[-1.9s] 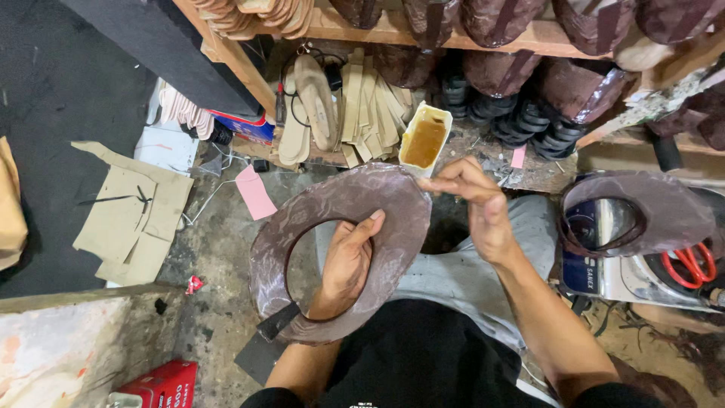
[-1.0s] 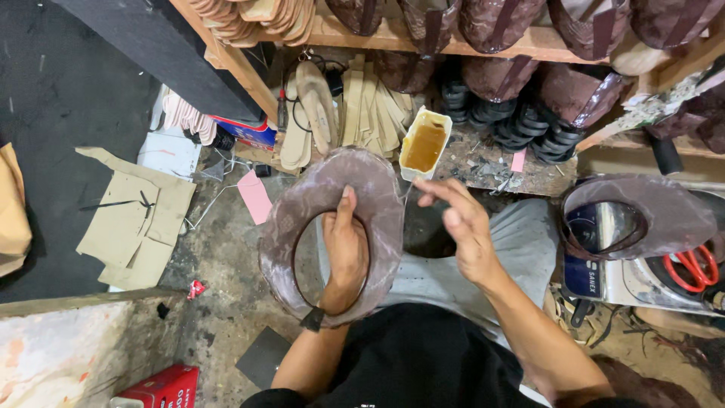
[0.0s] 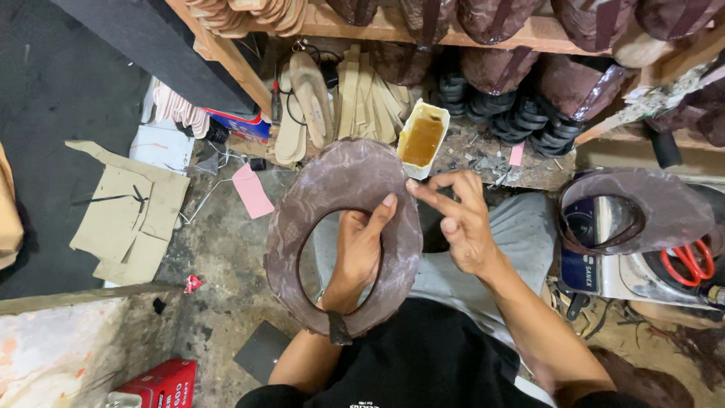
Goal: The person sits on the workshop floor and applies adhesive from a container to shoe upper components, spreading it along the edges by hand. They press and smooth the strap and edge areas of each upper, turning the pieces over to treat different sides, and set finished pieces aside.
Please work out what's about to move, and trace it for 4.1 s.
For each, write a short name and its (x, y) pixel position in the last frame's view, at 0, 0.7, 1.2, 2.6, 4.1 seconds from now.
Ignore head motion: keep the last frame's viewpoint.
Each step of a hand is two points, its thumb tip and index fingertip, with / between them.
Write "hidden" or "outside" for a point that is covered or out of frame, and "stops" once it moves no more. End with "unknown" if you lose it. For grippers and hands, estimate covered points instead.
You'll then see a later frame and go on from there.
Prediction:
brown shoe upper: (349, 210) (328, 231) (330, 214) (331, 175) (314, 109)
left hand: (391, 201)/(397, 196) (370, 217)/(376, 218) (371, 212)/(364, 197) (378, 182)/(366, 197) (302, 141)/(307, 118)
right hand: (449, 226)/(417, 191) (449, 182)/(439, 155) (379, 160)/(414, 153) (461, 257)/(416, 226) (454, 218)/(512, 180)

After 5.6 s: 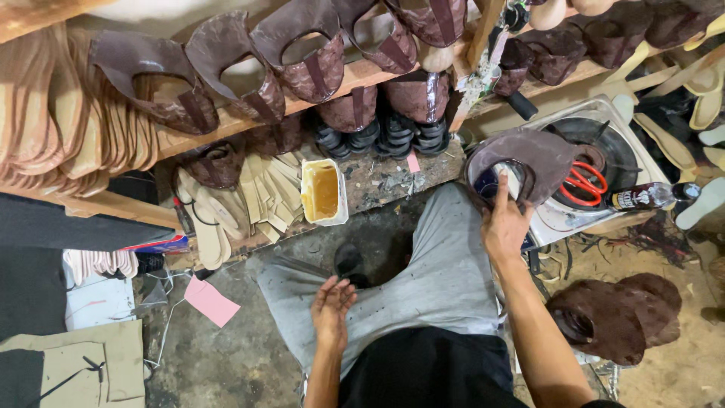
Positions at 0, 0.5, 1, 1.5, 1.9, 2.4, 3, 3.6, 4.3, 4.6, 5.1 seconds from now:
brown shoe upper: (523, 168) (459, 222) (454, 272) (467, 287) (480, 276) (646, 272) (595, 283) (393, 247) (351, 297) (376, 280) (308, 301)
brown shoe upper: (532, 164) (471, 214) (471, 257) (480, 267) (473, 269) (549, 198) (533, 166) (522, 168) stops
left hand: (333, 274)/(336, 263) (414, 259)/(417, 243) (428, 272)/(427, 269) (433, 279)/(439, 274) (434, 273)/(442, 266) (468, 194)/(475, 183) (510, 196)/(506, 186) (410, 293)/(437, 274) (413, 299)/(412, 278) (392, 292)/(384, 266) (332, 291)/(333, 274)
right hand: (479, 198)/(507, 150) (460, 252)/(519, 205) (470, 285)/(511, 244) (509, 287)/(561, 257) (522, 275)/(578, 248) (666, 338)/outside (616, 322)/(711, 335) (444, 305)/(441, 284) (393, 274)/(400, 210) (379, 238)/(382, 188) (299, 235)/(319, 197)

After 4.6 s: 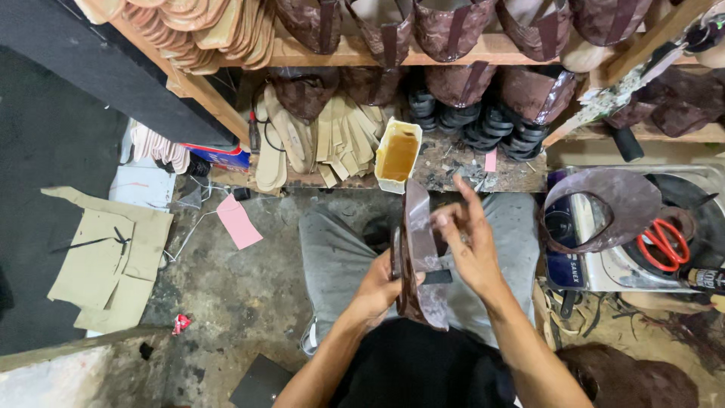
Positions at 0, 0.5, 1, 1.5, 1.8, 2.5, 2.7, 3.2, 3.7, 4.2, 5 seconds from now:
brown shoe upper: (419, 258) (349, 251) (347, 224) (366, 220) (385, 231) (384, 238) (379, 230) (388, 260) (357, 274) (344, 261) (384, 251)
left hand: (423, 278)/(423, 251) (367, 253)/(371, 240) (363, 228)/(373, 217) (365, 221)/(368, 206) (361, 219)/(375, 208) (354, 216)/(368, 206) (351, 214)/(361, 202) (383, 232)/(380, 207) (377, 235)/(363, 204) (364, 221)/(356, 200) (374, 237)/(375, 220)
right hand: (434, 221)/(456, 174) (357, 190)/(387, 161) (397, 184)/(412, 183) (464, 246)/(406, 223) (447, 255)/(406, 226) (421, 261)/(401, 224) (417, 259)/(402, 226) (413, 231)/(417, 184) (435, 222)/(406, 212) (431, 223)/(398, 219) (435, 219)/(401, 205)

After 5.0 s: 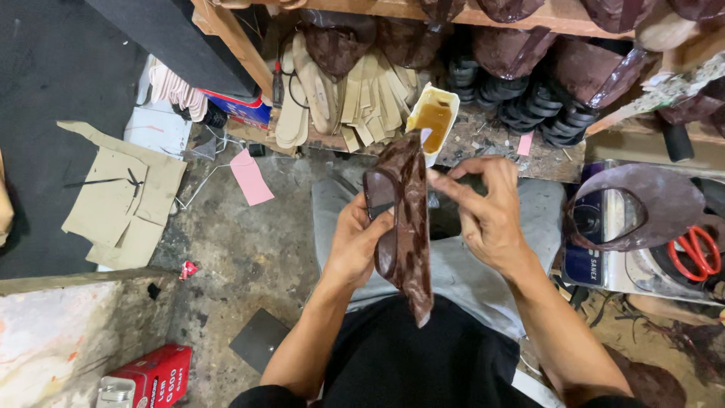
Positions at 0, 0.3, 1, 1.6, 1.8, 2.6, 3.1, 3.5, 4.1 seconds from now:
brown shoe upper: (402, 224) (349, 246) (303, 271) (385, 261) (383, 257) (372, 237) (368, 239) (367, 235) (361, 240)
left hand: (395, 209)/(397, 191) (381, 196)/(379, 176) (359, 197)/(370, 198) (383, 195)/(377, 174) (372, 196)/(366, 176) (362, 190)/(362, 166) (398, 203)/(405, 199) (394, 201)/(400, 190) (392, 197)/(398, 191)
right hand: (461, 197)/(428, 178) (454, 206)/(420, 183) (411, 148)/(429, 140) (500, 210)/(425, 204) (484, 218)/(419, 207) (418, 226)/(440, 158) (442, 195)/(430, 170) (448, 200)/(415, 180) (452, 203)/(415, 181)

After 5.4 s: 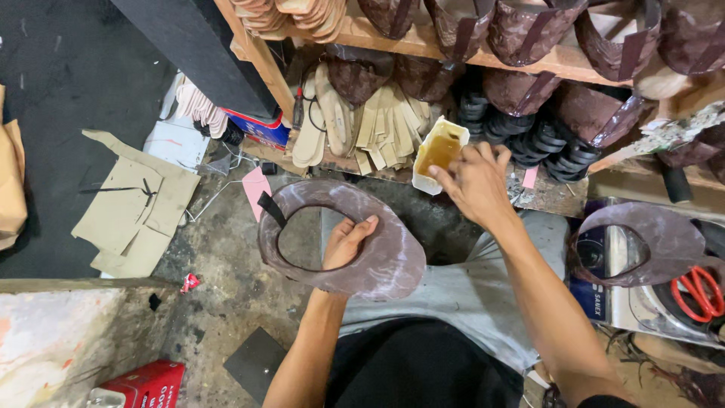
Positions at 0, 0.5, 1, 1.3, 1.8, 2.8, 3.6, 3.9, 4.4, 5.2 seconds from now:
brown shoe upper: (351, 247) (367, 249) (357, 241) (356, 232) (330, 243) (381, 241) (347, 236) (344, 246) (364, 248) (346, 241)
left hand: (374, 218)/(380, 217) (397, 215)/(404, 218) (376, 203)/(383, 203) (390, 223)/(393, 221) (361, 237)/(369, 229) (416, 245)/(424, 225) (380, 223)/(388, 209) (374, 215)/(383, 206) (392, 230)/(401, 217) (368, 222)/(371, 202)
right hand: (428, 168)/(443, 164) (504, 215)/(431, 213) (454, 232)/(435, 205) (428, 194)/(445, 146) (423, 176)/(457, 109) (515, 200)/(429, 212) (529, 213)/(441, 219) (506, 228)/(438, 218) (453, 214)/(432, 190) (445, 229)/(420, 203)

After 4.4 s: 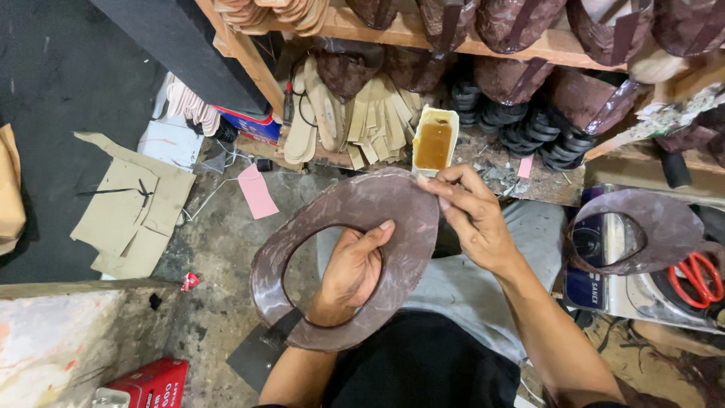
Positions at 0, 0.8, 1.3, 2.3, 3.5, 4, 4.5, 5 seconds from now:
brown shoe upper: (357, 244) (339, 237) (336, 240) (352, 226) (356, 220) (352, 213) (348, 206) (351, 214)
left hand: (385, 225)/(394, 211) (361, 218)/(363, 197) (364, 237)/(369, 232) (388, 220)/(389, 211) (397, 212)/(380, 231) (381, 197)/(368, 223) (379, 193)/(365, 218) (385, 198)/(369, 223)
right hand: (446, 207)/(424, 183) (438, 222)/(412, 197) (387, 173)/(428, 150) (475, 250)/(421, 220) (468, 248)/(423, 212) (454, 277)/(418, 234) (435, 282)/(420, 232) (454, 266)/(419, 214)

